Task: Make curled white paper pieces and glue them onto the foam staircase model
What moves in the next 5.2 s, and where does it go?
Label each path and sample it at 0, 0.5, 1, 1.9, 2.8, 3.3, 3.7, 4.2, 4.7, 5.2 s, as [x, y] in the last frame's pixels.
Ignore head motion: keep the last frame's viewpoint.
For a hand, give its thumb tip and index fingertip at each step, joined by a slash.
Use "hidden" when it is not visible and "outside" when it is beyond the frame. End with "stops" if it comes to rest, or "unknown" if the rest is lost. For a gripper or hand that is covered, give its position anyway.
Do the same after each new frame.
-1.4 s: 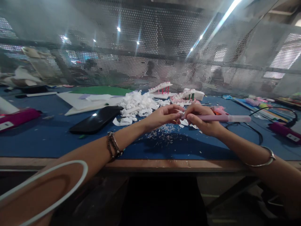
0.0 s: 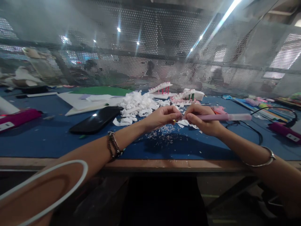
pink pen-shaped curling tool: [219, 117] [222, 116] [215, 119] [219, 119] [216, 118] [209, 117] [184, 135] stops
small curled white paper piece: [182, 116] [182, 116] [181, 115] [183, 113] [180, 114] [178, 113] [181, 115] [179, 125] [169, 110] [171, 112]
pink hot glue gun: [219, 110] [219, 110] [219, 110] [219, 110] [219, 110] [219, 110] [219, 110] [217, 104] [216, 100] [198, 98]
left hand: [182, 116]/[178, 117] [182, 116]/[183, 115] [182, 114]/[181, 116] [181, 114]/[182, 112] [182, 114]/[182, 115] [179, 114]/[182, 111] [178, 123]/[182, 119] [180, 129]/[181, 127] [167, 110]/[170, 107] [169, 112]/[171, 110]
right hand: [186, 115]/[188, 120] [187, 113]/[188, 118] [185, 116]/[186, 120] [185, 113]/[186, 117] [185, 115]/[186, 118] [187, 110]/[187, 110] [186, 118]/[181, 116] unknown

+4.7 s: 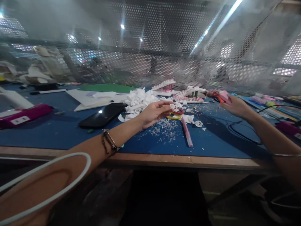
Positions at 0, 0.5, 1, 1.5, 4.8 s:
small curled white paper piece: [173, 107] [175, 109] [174, 108] [174, 108] [164, 95]
pink hot glue gun: [220, 96] [202, 94] [200, 96] [200, 96] [220, 111]
left hand: [170, 107]/[173, 103] [172, 109]/[174, 106] [172, 109]/[175, 108] [172, 109]/[175, 108] [164, 95]/[164, 94]
right hand: [217, 103]/[226, 103] [202, 108]/[206, 100] [202, 109]/[205, 97] [204, 108]/[204, 98] unknown

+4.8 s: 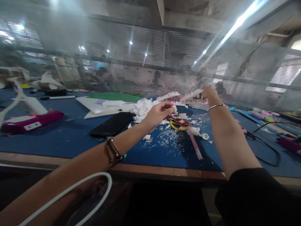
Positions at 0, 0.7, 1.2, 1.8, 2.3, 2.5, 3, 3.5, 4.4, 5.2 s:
small curled white paper piece: [174, 109] [183, 115] [186, 132] hidden hidden hidden hidden hidden hidden hidden
foam staircase model with pink flowers and green pillars: hidden [187, 129] [191, 131] [187, 137] [186, 137] [185, 132] stops
left hand: [176, 109]/[174, 108] [182, 118]/[183, 116] [185, 135]/[188, 125] [184, 136]/[188, 121] [183, 131]/[188, 119] [178, 121]/[183, 111] [178, 125]/[179, 117] [179, 125]/[177, 120] stops

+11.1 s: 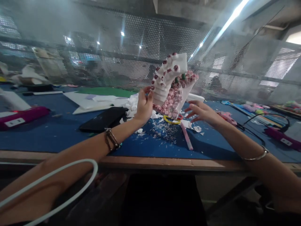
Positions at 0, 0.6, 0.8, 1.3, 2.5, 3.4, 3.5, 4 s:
foam staircase model with pink flowers and green pillars: [173, 88] [179, 92] [178, 93] [180, 93] [179, 93] [179, 92] [177, 90] [172, 85]
left hand: [152, 91]/[151, 89] [167, 104]/[163, 94] [170, 108]/[167, 98] [171, 112]/[166, 99] [173, 110]/[170, 102] [172, 110]/[170, 99] [171, 108]/[168, 99] [170, 104]/[164, 96]
right hand: [188, 104]/[187, 104] [185, 109]/[186, 110] [185, 108]/[185, 109] [184, 108]/[185, 107] [181, 116]/[184, 103] [182, 119]/[183, 102] [183, 115]/[182, 103] [177, 116]/[183, 109]

